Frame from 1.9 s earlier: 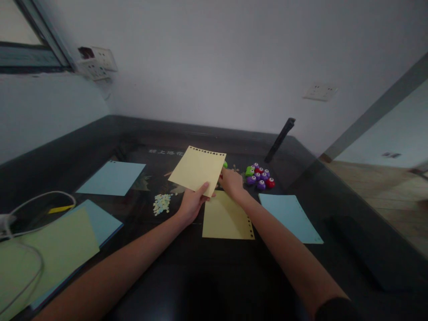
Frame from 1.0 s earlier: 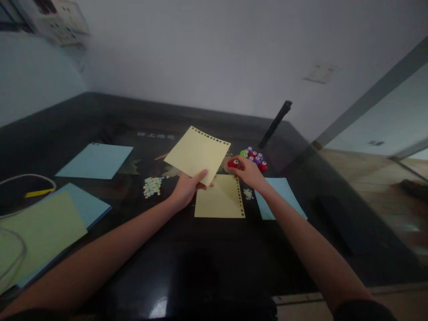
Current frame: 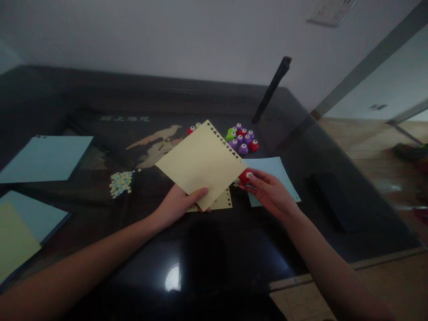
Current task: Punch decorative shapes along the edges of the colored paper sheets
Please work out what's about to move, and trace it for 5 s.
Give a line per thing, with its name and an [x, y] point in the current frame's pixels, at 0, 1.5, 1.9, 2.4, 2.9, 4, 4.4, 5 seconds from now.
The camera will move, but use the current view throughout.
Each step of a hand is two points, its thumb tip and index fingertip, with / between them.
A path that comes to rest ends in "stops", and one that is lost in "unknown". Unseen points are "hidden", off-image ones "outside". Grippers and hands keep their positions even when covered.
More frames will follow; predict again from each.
left hand: [208, 192]/[209, 183] [211, 196]/[210, 193] [211, 197]/[210, 200] [208, 195]/[208, 202] [206, 195]/[207, 192] stops

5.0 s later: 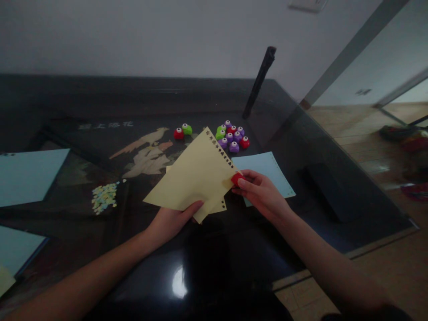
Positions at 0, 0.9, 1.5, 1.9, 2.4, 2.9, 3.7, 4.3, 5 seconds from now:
left hand: [199, 201]/[200, 194] [199, 201]/[198, 192] [198, 201]/[200, 196] [199, 201]/[199, 199] [200, 201]/[198, 199] [199, 201]/[198, 194] [199, 201]/[198, 193] [200, 201]/[199, 189] [200, 202]/[197, 182]

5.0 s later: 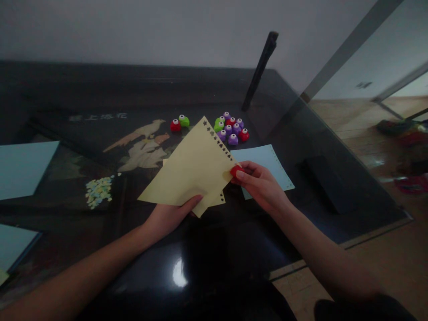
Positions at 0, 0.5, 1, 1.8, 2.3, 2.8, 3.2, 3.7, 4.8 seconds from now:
yellow paper sheet with punched edge: [191, 167] [190, 168] [194, 171] [189, 164] [191, 165] [190, 164] [192, 166] [190, 162] [183, 157]
small red craft punch: [236, 172] [236, 172] [234, 172] [235, 168] [235, 169] [238, 169] [239, 172] [239, 169] [243, 163]
left hand: [198, 195]/[195, 175] [197, 195]/[195, 183] [198, 195]/[196, 178] [198, 191]/[201, 195] [198, 194]/[202, 203] [198, 194]/[200, 206] [200, 193]/[200, 209] [198, 192]/[200, 205] [197, 189]/[197, 197]
right hand: [235, 173]/[236, 169] [234, 172]/[234, 168] [232, 171]/[232, 167] [237, 168]/[234, 161] [235, 171]/[232, 163] [237, 172]/[234, 160] [238, 175]/[235, 160] [239, 169]/[238, 159] [244, 162]/[242, 155]

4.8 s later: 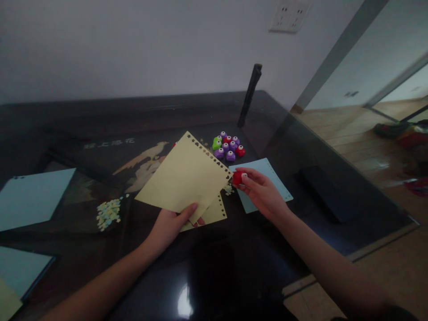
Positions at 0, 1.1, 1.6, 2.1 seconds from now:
small red craft punch: [239, 178] [250, 142] [246, 137] [238, 139]
left hand: [199, 206]/[199, 214] [196, 198]/[198, 199] [195, 199]/[198, 200] [195, 200]/[198, 203]
right hand: [241, 178]/[238, 171] [246, 148]/[245, 142] [240, 138]/[242, 134] [236, 147]/[235, 152]

